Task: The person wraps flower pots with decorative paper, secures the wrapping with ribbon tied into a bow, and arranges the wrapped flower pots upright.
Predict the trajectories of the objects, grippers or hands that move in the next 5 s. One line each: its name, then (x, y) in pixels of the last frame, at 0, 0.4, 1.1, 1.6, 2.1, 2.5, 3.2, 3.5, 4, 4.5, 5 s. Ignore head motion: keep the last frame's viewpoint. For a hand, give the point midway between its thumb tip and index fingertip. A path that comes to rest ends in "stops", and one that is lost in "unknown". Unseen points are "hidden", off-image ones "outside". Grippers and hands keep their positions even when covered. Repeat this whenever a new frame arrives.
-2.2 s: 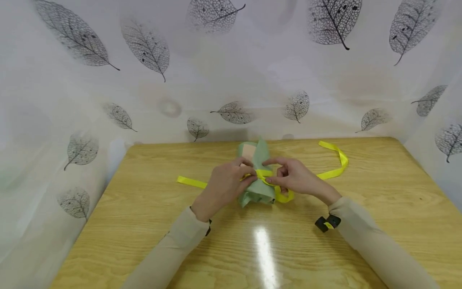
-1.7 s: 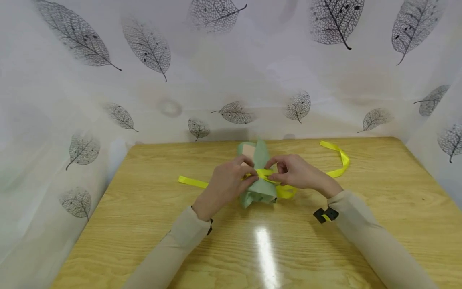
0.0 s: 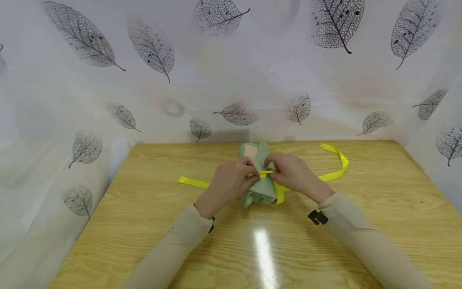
left hand: (260, 180) (259, 180) (259, 180) (259, 180) (251, 181) (250, 183) (246, 183) (246, 183) (238, 182) stops
right hand: (268, 171) (270, 170) (273, 167) (290, 149) (344, 152) (361, 147) (277, 179) (276, 178) stops

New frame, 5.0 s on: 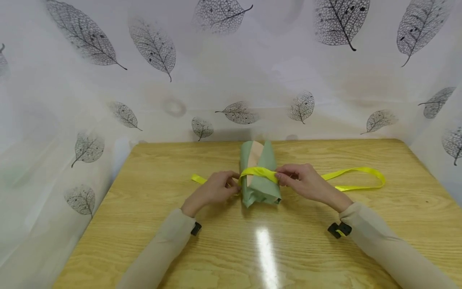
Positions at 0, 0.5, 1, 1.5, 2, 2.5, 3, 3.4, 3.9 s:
left hand: (240, 182) (237, 184) (235, 185) (225, 184) (220, 183) (219, 183) (219, 189) (220, 188) (233, 185)
right hand: (276, 177) (276, 178) (278, 178) (287, 178) (288, 177) (288, 180) (286, 178) (283, 178) (269, 175)

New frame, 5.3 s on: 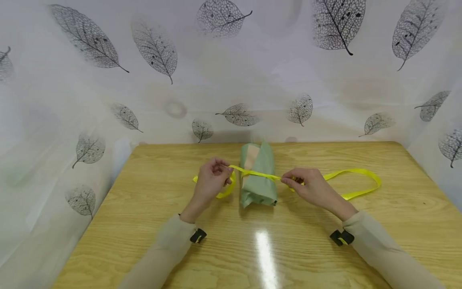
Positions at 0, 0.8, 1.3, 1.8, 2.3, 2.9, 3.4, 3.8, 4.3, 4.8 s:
yellow satin ribbon: (258, 174) (259, 173) (259, 174) (260, 174) (260, 173) (259, 174) (258, 173) (252, 173) (246, 173) (240, 172)
right hand: (283, 182) (287, 185) (318, 182) (354, 177) (381, 163) (309, 127) (246, 114) (221, 137) (241, 161) (238, 166)

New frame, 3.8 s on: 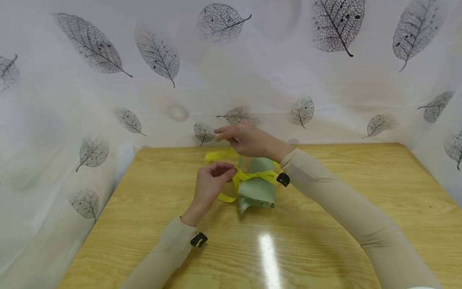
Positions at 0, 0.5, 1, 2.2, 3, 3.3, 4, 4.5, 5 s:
yellow satin ribbon: (253, 175) (247, 175) (241, 174) (240, 172) (239, 175) (241, 176) (245, 178) (246, 177) (244, 175)
left hand: (234, 169) (236, 167) (235, 166) (218, 179) (243, 218) (260, 210) (278, 222) (237, 166) (237, 166)
right hand: (222, 139) (242, 162) (239, 168) (238, 166) (238, 165) (238, 165) (240, 167) (239, 168) (244, 171)

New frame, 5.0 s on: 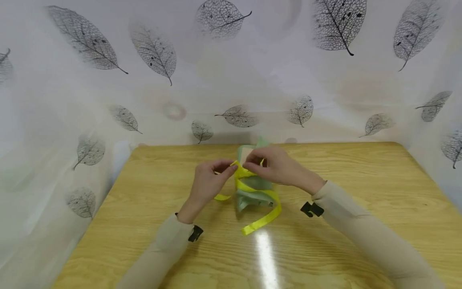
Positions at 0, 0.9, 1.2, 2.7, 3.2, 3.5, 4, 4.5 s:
yellow satin ribbon: (243, 175) (254, 180) (256, 179) (248, 175) (249, 173) (248, 172) stops
left hand: (236, 166) (232, 169) (232, 169) (236, 169) (242, 170) (244, 171) (245, 172) (249, 177)
right hand: (244, 172) (322, 191) (333, 187) (257, 188) (257, 174) (253, 170) (249, 169) (254, 171)

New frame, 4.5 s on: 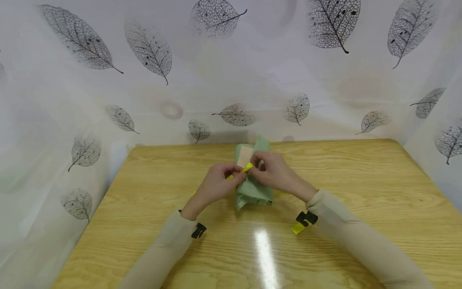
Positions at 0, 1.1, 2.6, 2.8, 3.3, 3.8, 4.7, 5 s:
left hand: (246, 176) (238, 173) (224, 169) (224, 165) (222, 164) (221, 167) (219, 172) (219, 173)
right hand: (251, 170) (255, 161) (275, 165) (273, 159) (277, 170) (284, 177) (291, 179) (292, 179)

